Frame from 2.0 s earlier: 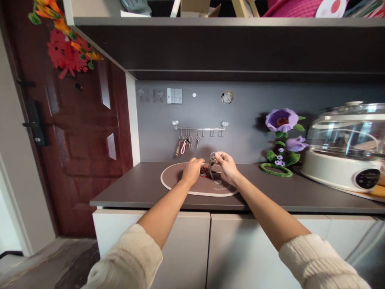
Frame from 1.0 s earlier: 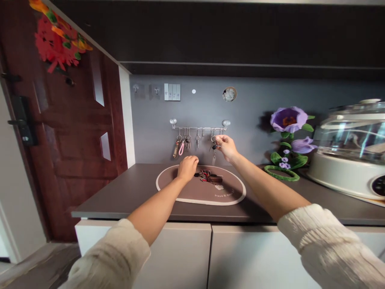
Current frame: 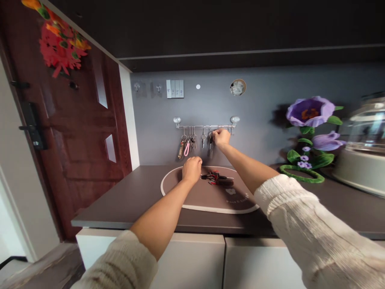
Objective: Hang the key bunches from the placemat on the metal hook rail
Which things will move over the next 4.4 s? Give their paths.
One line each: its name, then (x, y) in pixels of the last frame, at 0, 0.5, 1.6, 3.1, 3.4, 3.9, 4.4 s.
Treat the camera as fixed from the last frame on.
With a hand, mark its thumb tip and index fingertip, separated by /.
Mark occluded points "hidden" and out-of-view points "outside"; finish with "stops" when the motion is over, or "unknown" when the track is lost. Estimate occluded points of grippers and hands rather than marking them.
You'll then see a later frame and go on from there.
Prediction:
black-headed key bunch: hidden hidden (208, 178) (210, 171) (212, 167) (223, 149) (220, 138)
left hand: (200, 162)/(202, 164) (198, 162)/(200, 164) (200, 176)/(198, 179) (209, 163)/(207, 164) (209, 163)/(208, 164) (207, 165)/(207, 168) (208, 164)/(208, 168)
right hand: (214, 133)/(212, 135) (216, 136)/(213, 137) (214, 170)/(210, 170) (211, 165)/(212, 167) (214, 164)/(215, 165) (225, 146)/(226, 147) (222, 136)/(222, 134)

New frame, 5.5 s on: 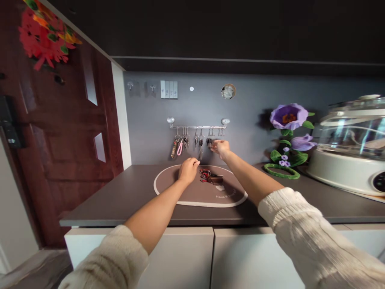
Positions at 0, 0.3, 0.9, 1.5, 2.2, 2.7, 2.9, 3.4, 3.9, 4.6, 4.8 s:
key bunch with red tag: (205, 176) (205, 176) (205, 176) (205, 176) (206, 173) (203, 172) (204, 172) (206, 172) (212, 165) (219, 142) (217, 141)
left hand: (198, 162)/(199, 166) (198, 164)/(199, 165) (200, 172)/(202, 171) (203, 174)/(201, 178) (205, 166)/(204, 169) (203, 159)/(201, 162) (202, 160)/(202, 161) (203, 160)/(202, 162) (200, 162)/(199, 168) stops
right hand: (214, 142)/(214, 141) (216, 147)/(215, 145) (211, 164)/(211, 165) (211, 166)/(209, 167) (209, 166)/(208, 167) (207, 164)/(206, 163) (205, 165)/(204, 164) (207, 163)/(207, 164) (214, 156)/(213, 158) (219, 134)/(220, 135) (218, 135)/(218, 134)

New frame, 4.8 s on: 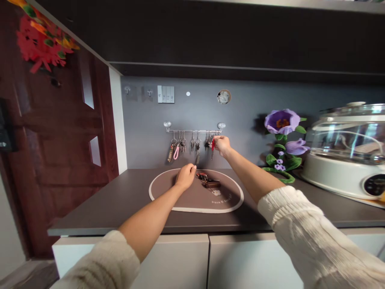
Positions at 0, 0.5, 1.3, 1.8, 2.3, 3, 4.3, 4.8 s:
key bunch with brown leather fob: (211, 184) (211, 184) (211, 184) (211, 184) (211, 184) (205, 181) (201, 175) (203, 174)
left hand: (195, 166)/(194, 173) (194, 166)/(193, 173) (194, 166)/(194, 172) (195, 167)/(195, 171) (195, 172)/(197, 171) (196, 173)/(197, 172) (198, 165)/(197, 167) (200, 165)/(200, 165)
right hand: (214, 139)/(214, 138) (212, 139)/(212, 139) (213, 144)/(212, 144) (214, 148)/(213, 148) (206, 169)/(206, 170) (205, 178)/(204, 178) (200, 168)/(201, 168) (204, 164)/(204, 165)

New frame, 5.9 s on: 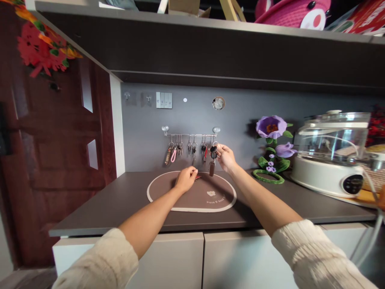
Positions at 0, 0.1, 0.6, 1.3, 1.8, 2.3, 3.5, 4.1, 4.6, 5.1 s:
left hand: (197, 171)/(198, 174) (197, 171)/(197, 174) (197, 171)/(197, 175) (196, 171)/(197, 174) (195, 170)/(197, 174) (195, 170)/(196, 173) (186, 174)/(188, 175) (189, 175)/(190, 176) (191, 172)/(192, 174) (191, 168)/(191, 169)
right hand: (216, 144)/(215, 147) (216, 142)/(216, 145) (212, 141)/(213, 142) (212, 145)/(212, 145) (211, 148)/(212, 148) (212, 153)/(213, 152) (195, 179)/(192, 177) (195, 177)/(195, 178) (192, 171)/(194, 172) (193, 169)/(194, 169)

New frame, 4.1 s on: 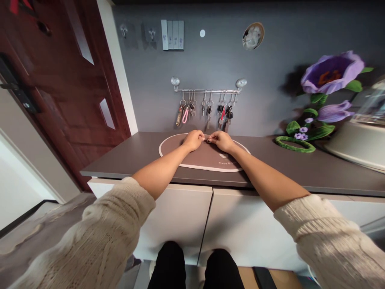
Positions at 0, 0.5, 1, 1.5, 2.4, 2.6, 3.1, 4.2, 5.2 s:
key bunch with dark red fob: (208, 140) (208, 137) (207, 135) (210, 134) (234, 117) (239, 111) (241, 106) (237, 110) (237, 110)
left hand: (203, 138)/(204, 139) (205, 135)/(206, 136) (205, 130)/(206, 132) (208, 130)/(209, 132) (208, 132)/(208, 137) (208, 132)/(208, 137) (208, 132)/(208, 137) (206, 134)/(207, 136) (196, 151)/(186, 121)
right hand: (209, 140)/(209, 141) (207, 133)/(209, 135) (208, 131)/(209, 132) (211, 130)/(212, 131) (235, 113)/(235, 113) (239, 109)/(240, 107) (239, 106)/(239, 102) (239, 121)/(239, 121) (221, 152)/(228, 127)

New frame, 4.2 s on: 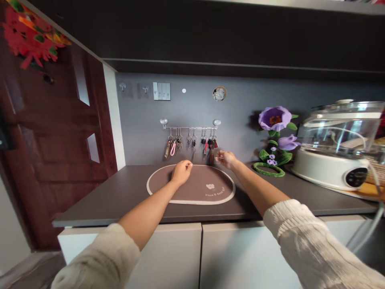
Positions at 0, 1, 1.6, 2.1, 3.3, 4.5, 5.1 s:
key bunch with tan tag: (167, 149) (167, 149) (167, 149) (170, 143) (173, 129) hidden hidden
key bunch with pink loop: (173, 148) (173, 148) (173, 148) (175, 144) (175, 130) hidden hidden
bunch of metal keys: (179, 143) (179, 143) (179, 143) (179, 141) (178, 128) (177, 178) (177, 178)
black-headed key bunch: (203, 141) (203, 141) (203, 141) (203, 141) (214, 133) hidden hidden
key bunch with red tag: (206, 146) (206, 146) (206, 146) (207, 144) (211, 140) (191, 179) (191, 179)
key bunch with brown leather fob: (211, 152) (211, 152) (211, 152) (211, 143) (216, 135) (209, 174) (203, 175)
key bunch with dark red fob: (215, 144) (215, 144) (215, 144) (215, 142) (220, 134) hidden hidden
left hand: (191, 165)/(192, 167) (182, 184)/(172, 156) (178, 164)/(164, 148) (184, 146)/(169, 140) (180, 132)/(173, 125) (179, 173)/(177, 172) (181, 170)/(178, 171)
right hand: (219, 151)/(219, 152) (205, 183)/(209, 159) (209, 162)/(212, 150) (204, 146)/(219, 139) (212, 135)/(222, 130) (201, 167)/(202, 163) (191, 141)/(192, 140)

